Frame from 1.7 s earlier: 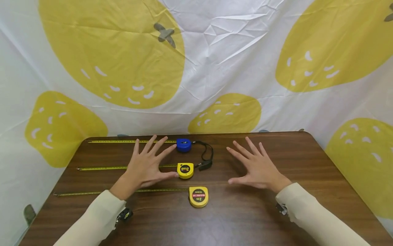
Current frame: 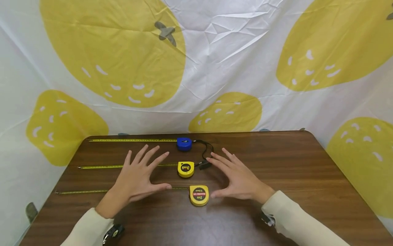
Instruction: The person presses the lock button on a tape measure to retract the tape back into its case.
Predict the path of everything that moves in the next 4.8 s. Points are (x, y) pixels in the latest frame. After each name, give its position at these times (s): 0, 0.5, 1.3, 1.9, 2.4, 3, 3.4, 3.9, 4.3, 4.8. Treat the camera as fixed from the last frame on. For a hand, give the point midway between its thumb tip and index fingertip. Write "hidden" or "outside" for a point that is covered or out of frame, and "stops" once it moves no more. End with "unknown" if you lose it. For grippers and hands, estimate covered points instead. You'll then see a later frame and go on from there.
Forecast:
yellow tape measure with red and black 2m label: (199, 195) (199, 195) (199, 195) (199, 195) (199, 195) (201, 193) (205, 193) (212, 192) (219, 191) (232, 189)
left hand: (174, 166) (139, 171) (98, 187) (89, 189) (86, 190) (87, 190) (89, 189) (97, 188) (105, 186) (117, 186)
right hand: (210, 173) (208, 177) (200, 188) (199, 189) (200, 188) (203, 186) (207, 186) (214, 185) (221, 185) (232, 186)

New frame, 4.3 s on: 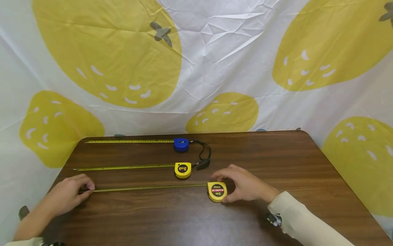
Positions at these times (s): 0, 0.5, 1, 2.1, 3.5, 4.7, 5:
yellow tape measure with red and black 2m label: (217, 191) (229, 189) (240, 188) (262, 185) (264, 184) (269, 162) (270, 160)
left hand: (101, 188) (113, 187) (125, 185) (144, 181) (144, 181) (138, 164) (137, 161)
right hand: (218, 185) (229, 186) (240, 184) (254, 184) (254, 183) (257, 162) (258, 159)

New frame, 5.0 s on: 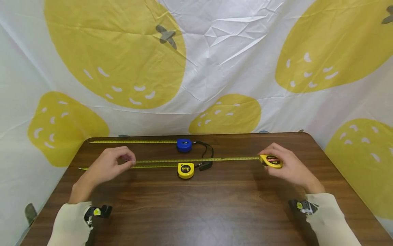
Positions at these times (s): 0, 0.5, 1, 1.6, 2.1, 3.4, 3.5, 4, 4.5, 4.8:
yellow tape measure with red and black 2m label: (272, 161) (274, 156) (274, 153) (275, 149) (276, 146) (277, 148) stops
left hand: (141, 160) (141, 156) (140, 151) (140, 148) stops
right hand: (260, 160) (261, 156) (262, 151) (263, 147) (263, 145) (264, 150) stops

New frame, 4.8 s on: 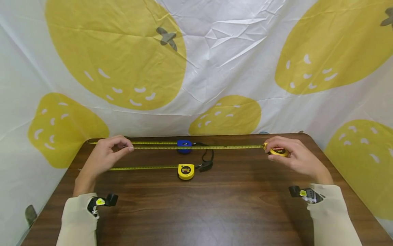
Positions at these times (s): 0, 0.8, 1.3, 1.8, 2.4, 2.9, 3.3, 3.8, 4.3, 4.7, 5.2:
right hand: (265, 154) (266, 154) (267, 154) (267, 154) (271, 154) (274, 154) (273, 155) (272, 154) (272, 154) (270, 152) (267, 150)

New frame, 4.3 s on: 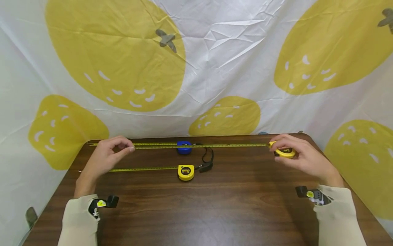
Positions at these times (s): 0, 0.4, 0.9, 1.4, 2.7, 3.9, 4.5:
yellow tape measure with red and black 2m label: (283, 150) (281, 149) (278, 150) (275, 151) (263, 154) (255, 157) (251, 159)
left hand: (139, 148) (142, 148) (145, 148) (147, 148) (157, 150) (164, 152) (168, 153)
right hand: (271, 154) (269, 152) (266, 150) (263, 151) (254, 154) (247, 157) (243, 159)

